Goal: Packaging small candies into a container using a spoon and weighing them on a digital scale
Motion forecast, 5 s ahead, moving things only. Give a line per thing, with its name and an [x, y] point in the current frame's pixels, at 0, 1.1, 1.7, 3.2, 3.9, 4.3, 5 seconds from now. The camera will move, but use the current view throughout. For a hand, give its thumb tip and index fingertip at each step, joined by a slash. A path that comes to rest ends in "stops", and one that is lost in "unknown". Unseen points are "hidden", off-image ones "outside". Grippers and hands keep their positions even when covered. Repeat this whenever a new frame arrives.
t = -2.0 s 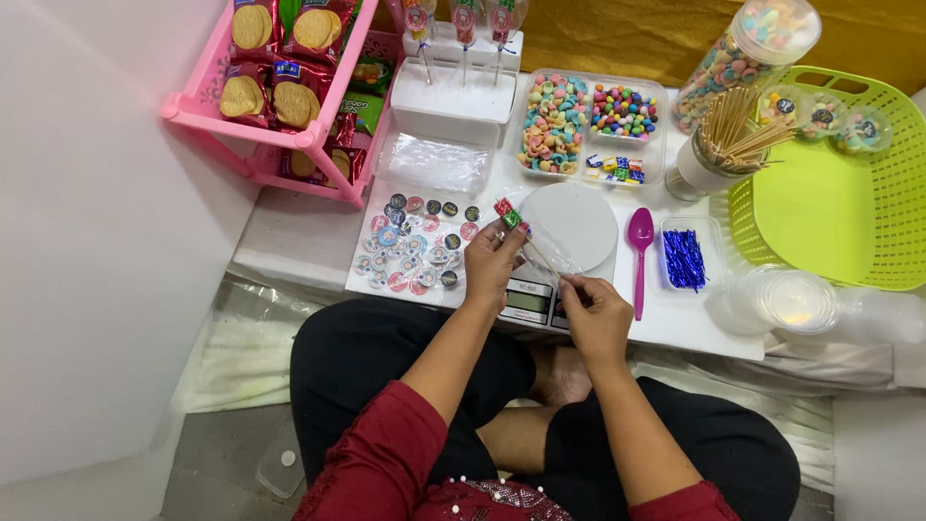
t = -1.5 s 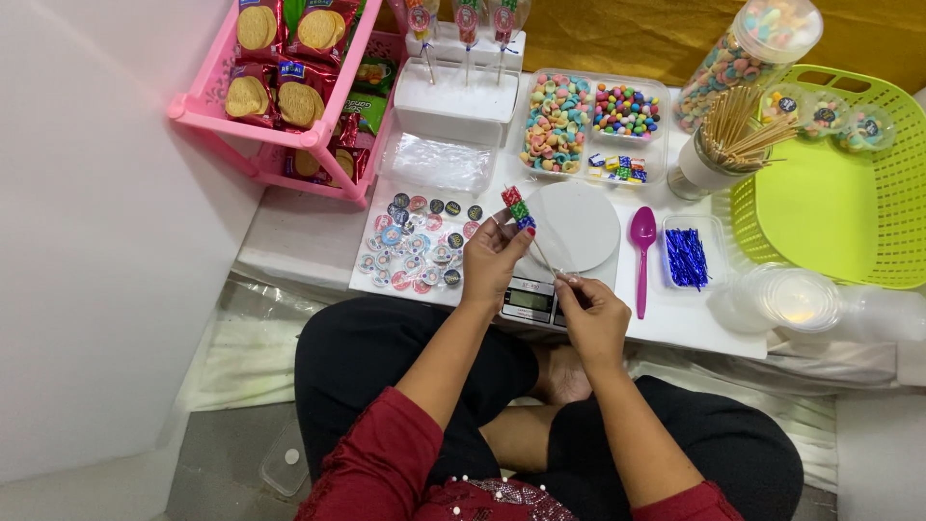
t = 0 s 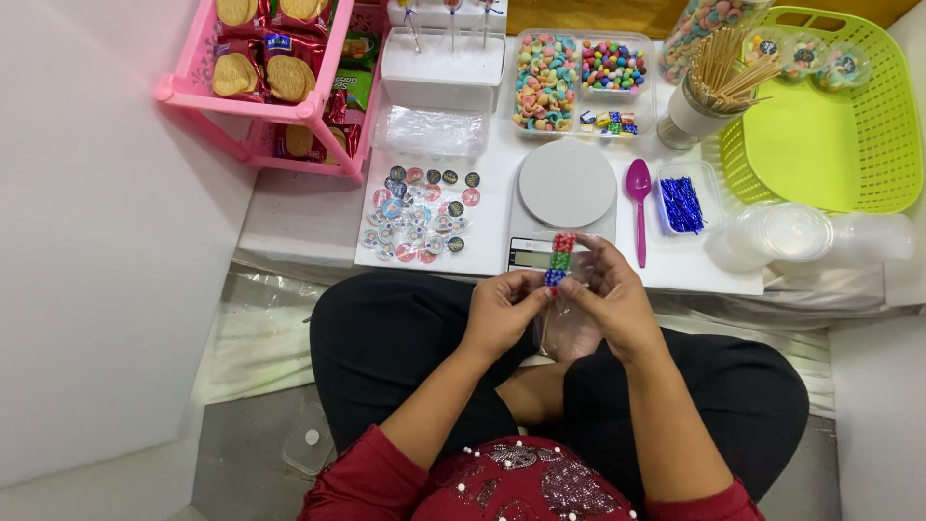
candy skewer in clear plastic bag: [557, 271] [534, 258] [565, 294] [543, 268] [545, 270] [566, 261] [554, 280]
left hand: [549, 288]/[552, 280] [533, 272]/[533, 264] [552, 306]/[556, 292] [536, 276]/[540, 269] [535, 283]/[535, 275] [545, 280]/[539, 270] [555, 298]/[549, 301]
right hand: [558, 282]/[576, 235] [530, 325]/[528, 301] [573, 267]/[581, 222] [553, 280]/[562, 273] [543, 293]/[547, 287] [558, 281]/[561, 287] [547, 300]/[554, 296]

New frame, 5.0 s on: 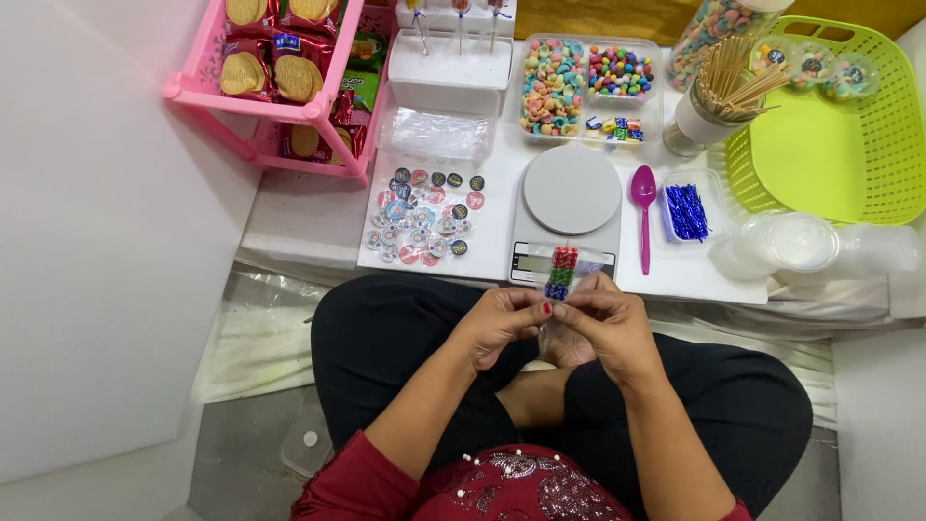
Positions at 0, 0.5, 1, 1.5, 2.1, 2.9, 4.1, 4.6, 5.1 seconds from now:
candy skewer in clear plastic bag: [558, 285] [564, 301] [574, 297] [566, 290] [561, 291] [544, 274] [539, 265] [553, 268] [552, 266]
blue twist tie: hidden hidden hidden hidden hidden hidden [568, 264] [537, 283] [523, 284]
left hand: [560, 303]/[553, 306] [558, 325]/[548, 327] [563, 330]/[557, 319] [560, 317]/[549, 316] [559, 317]/[547, 313] [544, 295]/[545, 297] [540, 288]/[537, 290] [544, 293]/[533, 273] [543, 292]/[534, 283]
right hand: [551, 305]/[558, 301] [540, 336]/[555, 328] [561, 323]/[576, 320] [591, 287]/[593, 217] [566, 271]/[572, 236] [700, 211]/[695, 209] [580, 260]/[578, 253] [555, 283]/[555, 288] [550, 289]/[552, 276]

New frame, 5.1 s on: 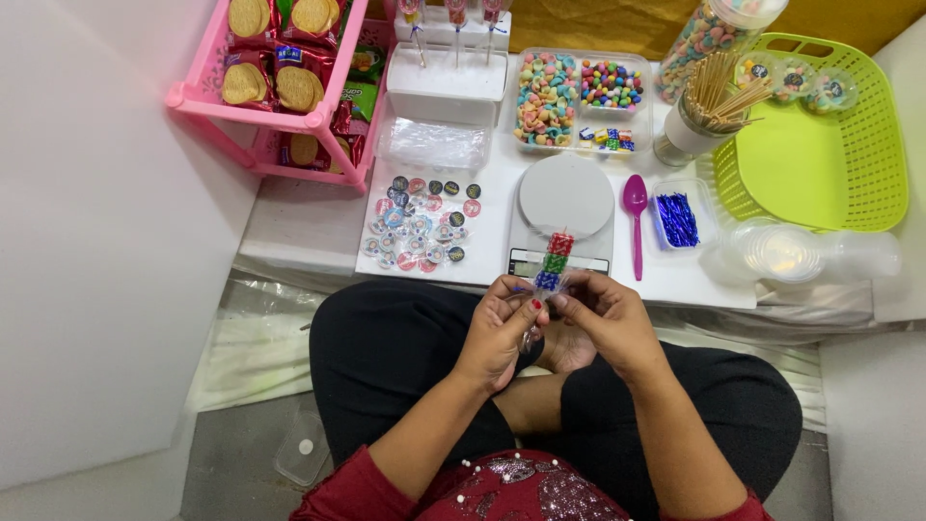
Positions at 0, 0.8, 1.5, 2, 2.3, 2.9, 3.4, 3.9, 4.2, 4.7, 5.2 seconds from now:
candy skewer in clear plastic bag: [550, 274] [551, 273] [545, 273] [545, 274] [538, 279] [531, 280] [527, 282] [529, 287] [532, 289] [534, 289] [549, 292]
blue twist tie: [522, 291] [527, 297] [530, 298] [530, 307] [521, 306] [524, 303] [522, 306] [528, 311] [533, 314] hidden hidden
left hand: [542, 298]/[533, 290] [540, 298]/[531, 298] [532, 301]/[526, 297] [534, 304]/[529, 298] [527, 308]/[523, 302] [526, 309]/[519, 308] [514, 295]/[514, 302] [511, 293]/[514, 305] [514, 291]/[521, 303] [525, 290]/[526, 304] [536, 295]/[528, 305]
right hand: [548, 296]/[550, 283] [546, 304]/[529, 311] [534, 303]/[531, 295] [536, 303]/[528, 299] [530, 308]/[528, 304] [537, 306]/[525, 306] [527, 302]/[531, 302] [523, 309]/[527, 312] [545, 320]/[543, 327] [555, 297]/[552, 306] [551, 292]/[550, 297]

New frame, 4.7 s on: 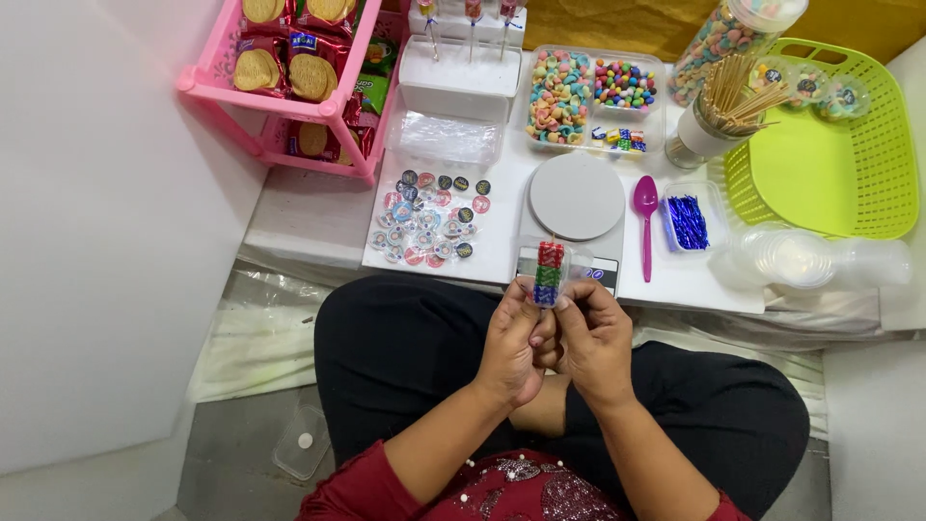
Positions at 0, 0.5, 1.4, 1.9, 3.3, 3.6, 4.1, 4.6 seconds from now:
candy skewer in clear plastic bag: [547, 285] [562, 288] [570, 286] [563, 267] [594, 249] [596, 247] [582, 237] [595, 258]
blue twist tie: hidden hidden hidden [568, 297] [592, 282] [592, 277] [590, 280] [593, 290]
left hand: [538, 286]/[539, 300] [549, 291]/[540, 300] [565, 310]/[566, 302] [567, 297]/[562, 291] [589, 280]/[584, 271] [581, 267]/[578, 260] [582, 274]/[577, 267] [591, 293]/[584, 284]
right hand: [568, 294]/[564, 302] [566, 287]/[564, 293] [581, 290]/[597, 279] [582, 298]/[603, 292] [603, 268]/[642, 257] [596, 264]/[618, 249] [590, 273]/[600, 257] [607, 278]/[604, 283]

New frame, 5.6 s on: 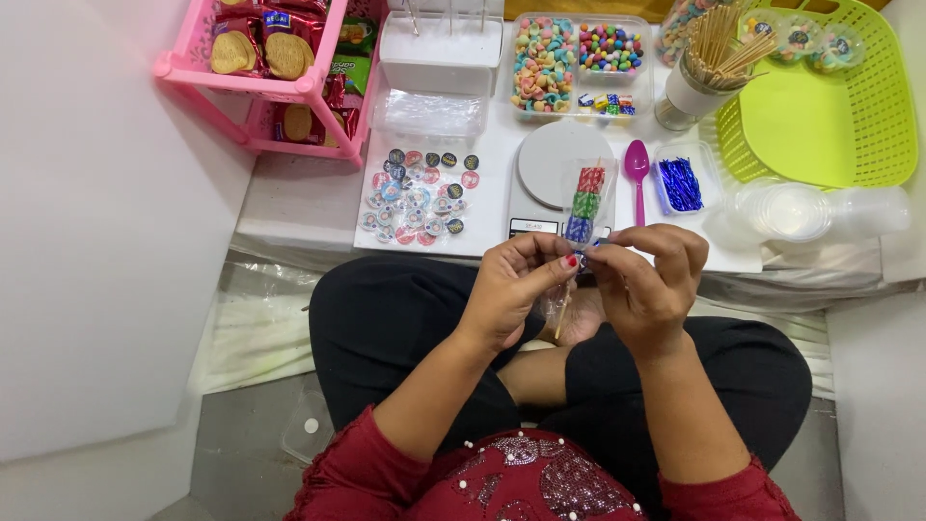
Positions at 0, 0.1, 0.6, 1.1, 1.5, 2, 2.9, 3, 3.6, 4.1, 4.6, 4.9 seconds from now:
candy skewer in clear plastic bag: [582, 220] [582, 221] [610, 263] [574, 218] [580, 225] [575, 264] [554, 285] [555, 288] [563, 247] [561, 188] stops
blue twist tie: [586, 253] [586, 256] [589, 282] [578, 248] [578, 254] [574, 286] [552, 307] [554, 312] [560, 271] [560, 208] stops
left hand: [580, 257]/[575, 251] [581, 259]/[575, 252] [566, 265]/[580, 258] [567, 250]/[560, 243] [569, 252]/[562, 245] [561, 256]/[548, 229] [540, 247]/[544, 245] [534, 244]/[546, 243] [562, 261]/[546, 229] [566, 209]/[552, 184] [555, 183]/[555, 150] [560, 192]/[559, 167]
right hand: [587, 246]/[590, 251] [587, 253]/[589, 251] [585, 269]/[578, 264] [581, 249]/[589, 234] [598, 253]/[605, 217] [587, 251]/[587, 245] [569, 249]/[568, 241] [572, 245]/[571, 241] [570, 204]/[572, 205] [565, 156]/[567, 156] [574, 176]/[571, 156] [573, 190]/[571, 168]

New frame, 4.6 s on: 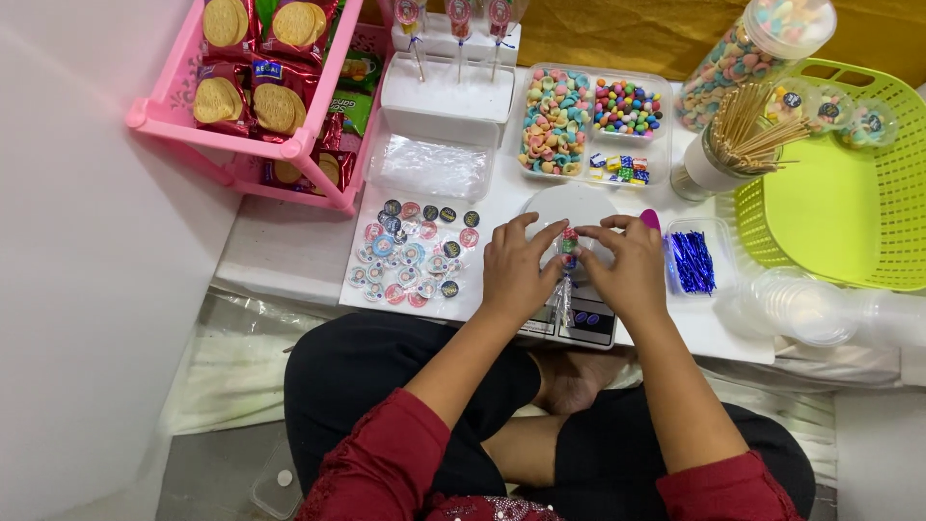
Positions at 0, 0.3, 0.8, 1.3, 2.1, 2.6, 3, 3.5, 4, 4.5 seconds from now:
round pink sticker: [469, 237] [469, 237] [469, 237] [469, 237] [469, 237] [469, 237] [469, 237] [468, 241] [500, 253] [540, 257]
left hand: [560, 258]/[562, 222] [564, 263]/[565, 236] [569, 261]/[566, 231] [496, 248]/[499, 228] [384, 210]/[386, 195] [408, 230]/[402, 202] [414, 238]/[409, 208] [412, 239]/[406, 211] [416, 228]/[416, 211] [531, 263]/[530, 262]
right hand: [581, 249]/[579, 228] [579, 261]/[578, 237] [584, 257]/[581, 236] [589, 284]/[586, 268] [457, 264]/[450, 254] [482, 232]/[477, 220] [467, 238]/[467, 231] [480, 236]/[479, 239] [506, 254]/[502, 252] [553, 262]/[550, 259]

